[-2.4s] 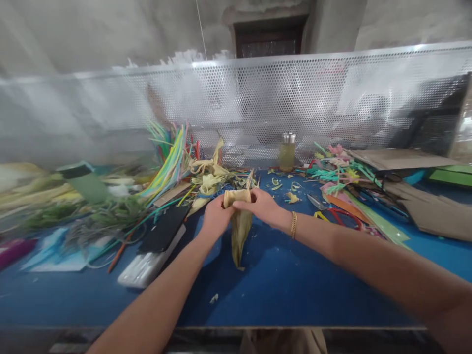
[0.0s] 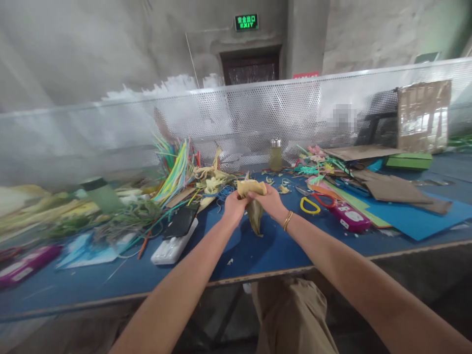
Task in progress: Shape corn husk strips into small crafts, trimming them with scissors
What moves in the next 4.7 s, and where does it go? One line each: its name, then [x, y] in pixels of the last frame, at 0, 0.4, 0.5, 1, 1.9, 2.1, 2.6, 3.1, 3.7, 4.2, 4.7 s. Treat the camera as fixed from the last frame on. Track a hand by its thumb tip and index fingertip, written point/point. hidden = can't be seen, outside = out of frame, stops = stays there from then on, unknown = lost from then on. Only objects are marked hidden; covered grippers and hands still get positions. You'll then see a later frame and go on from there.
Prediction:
dried corn husk: [253, 201] [262, 190] [263, 189] [254, 193] [248, 186] [247, 186] [260, 186] [262, 187] [266, 182] [262, 183] [268, 180]
left hand: [257, 196]/[251, 194] [250, 192]/[252, 197] [249, 191]/[251, 194] [246, 185]/[244, 190] [248, 189]/[250, 189] [245, 189]/[246, 188] [253, 190]/[250, 199] [261, 201]/[256, 200] [262, 202]/[258, 197] [265, 203]/[259, 204] [264, 209]/[261, 202]
right hand: [252, 193]/[254, 193] [265, 188]/[267, 188] [268, 187]/[269, 188] [256, 196]/[257, 195] [254, 193]/[258, 193] [255, 193]/[258, 193] [262, 187]/[264, 185] [265, 184]/[267, 184] [263, 184]/[267, 183] [260, 185]/[264, 184] [267, 181]/[271, 180]

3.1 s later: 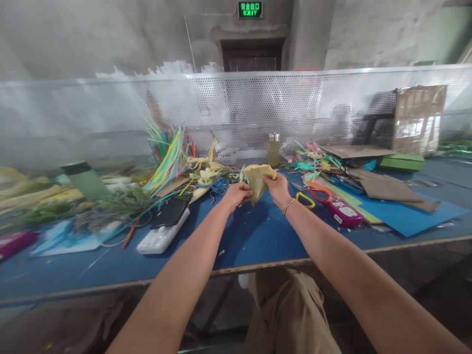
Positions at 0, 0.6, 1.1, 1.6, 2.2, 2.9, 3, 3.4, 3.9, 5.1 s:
dried corn husk: [257, 180] [261, 174] [258, 176] [264, 172] [254, 181] [247, 183] [248, 183] [253, 191] stops
left hand: [255, 193]/[250, 192] [256, 194]/[253, 190] [259, 196]/[254, 197] [258, 201]/[256, 194] [251, 181]/[248, 183] [242, 187]/[239, 187] [242, 187]/[239, 188] [249, 189]/[246, 185] [247, 184]/[245, 184] [245, 186]/[242, 189]
right hand: [261, 176]/[263, 177] [258, 176]/[262, 176] [255, 177]/[259, 177] [262, 173]/[266, 173] [250, 189]/[253, 187] [257, 184]/[259, 185] [258, 184]/[259, 184] [257, 184]/[258, 185] [253, 187]/[254, 187] [258, 189]/[258, 189]

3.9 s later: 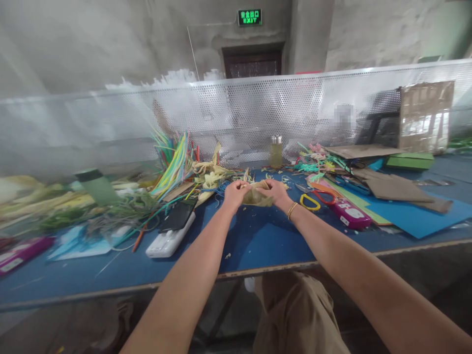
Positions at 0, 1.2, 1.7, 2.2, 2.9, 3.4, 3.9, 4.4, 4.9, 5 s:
dried corn husk: [256, 196] [258, 193] [257, 191] [259, 202] [260, 202] [264, 200] [259, 195] [260, 186] stops
left hand: [251, 187]/[249, 187] [250, 188]/[246, 192] [247, 187]/[245, 190] [251, 191]/[249, 193] [256, 192]/[254, 194] [260, 192]/[256, 192] [253, 185]/[249, 186] [249, 179]/[250, 180] [251, 188]/[254, 176] [253, 188]/[254, 177]
right hand: [257, 190]/[259, 189] [262, 191]/[262, 192] [261, 192]/[262, 192] [261, 190]/[258, 178] [258, 193]/[257, 194] [260, 188]/[259, 187] [264, 183]/[264, 184] [271, 180]/[270, 176] [270, 180]/[274, 171] [269, 180]/[273, 172]

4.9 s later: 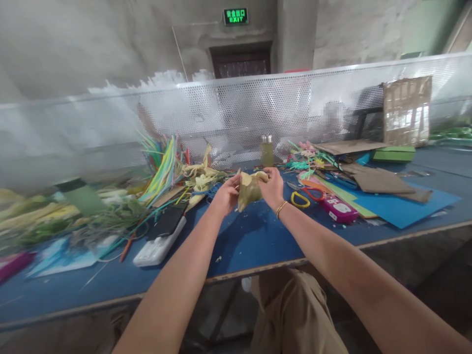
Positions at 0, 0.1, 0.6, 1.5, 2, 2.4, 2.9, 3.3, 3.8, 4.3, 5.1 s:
dried corn husk: [249, 189] [251, 188] [248, 193] [253, 179] [273, 169] [253, 195] [256, 188] [254, 192] [253, 198] [251, 198] [252, 193]
narrow corn husk strip: hidden hidden hidden hidden [220, 190] [231, 204] [227, 202] [211, 184] hidden hidden hidden
left hand: [240, 189]/[243, 176] [242, 188]/[244, 177] [244, 189]/[242, 183] [222, 182]/[224, 180] [220, 178]/[219, 179] [245, 186]/[241, 183] [230, 183]/[227, 187] [228, 189]/[216, 192] [245, 191]/[241, 182] [248, 188]/[243, 190] [250, 190]/[245, 190]
right hand: [260, 179]/[264, 170] [259, 180]/[263, 171] [254, 179]/[254, 176] [264, 174]/[264, 177] [277, 169]/[277, 166] [253, 185]/[257, 188] [259, 183]/[260, 185] [256, 185]/[259, 188] [253, 185]/[253, 185] [249, 188]/[250, 189] [250, 190]/[252, 190]

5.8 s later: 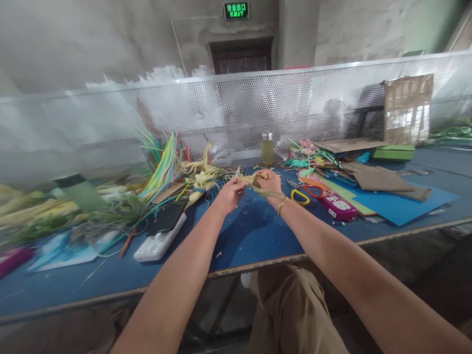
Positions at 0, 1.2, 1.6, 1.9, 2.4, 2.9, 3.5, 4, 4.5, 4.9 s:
dried corn husk: [260, 185] [277, 163] [249, 175] [241, 183] [246, 185] [249, 183] [288, 170] [251, 180] [243, 186] [243, 185]
bunch of corn husk strips: hidden [215, 179] [233, 198] [233, 202] [235, 204] [239, 203] [211, 183] [232, 200] [232, 206] [232, 206]
left hand: [247, 183]/[242, 181] [211, 170]/[212, 171] [237, 176]/[234, 176] [243, 182]/[237, 184] [247, 187]/[240, 190] [247, 189]/[242, 189] [208, 176]/[209, 176] [244, 186]/[241, 183] [247, 187]/[242, 189] [247, 188]/[242, 190]
right hand: [257, 176]/[257, 176] [281, 164]/[281, 166] [253, 180]/[257, 179] [246, 188]/[250, 187] [245, 188]/[247, 187] [249, 186]/[251, 187] [289, 164]/[289, 162] [247, 187]/[249, 186] [246, 189]/[249, 189] [247, 188]/[249, 190]

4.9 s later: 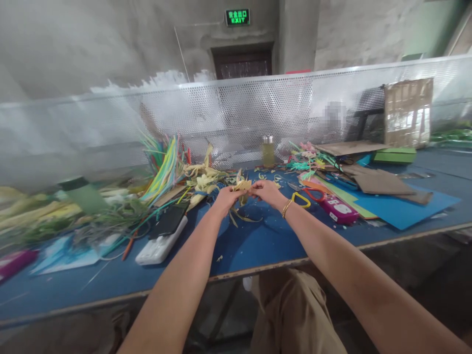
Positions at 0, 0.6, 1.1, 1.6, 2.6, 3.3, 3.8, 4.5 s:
dried corn husk: [244, 189] [249, 186] [246, 188] [236, 185] [268, 180] [284, 175] [257, 210] [249, 208]
left hand: [248, 191]/[244, 194] [249, 192]/[245, 194] [248, 192]/[244, 195] [246, 190]/[244, 192] [255, 202]/[247, 201] [246, 193]/[240, 193] [244, 192]/[241, 190] [241, 183]/[241, 190]
right hand: [248, 192]/[251, 193] [250, 191]/[254, 194] [251, 186]/[254, 187] [265, 176]/[268, 171] [280, 166]/[283, 170] [285, 165]/[286, 170] [250, 184]/[254, 186] [243, 188]/[247, 190]

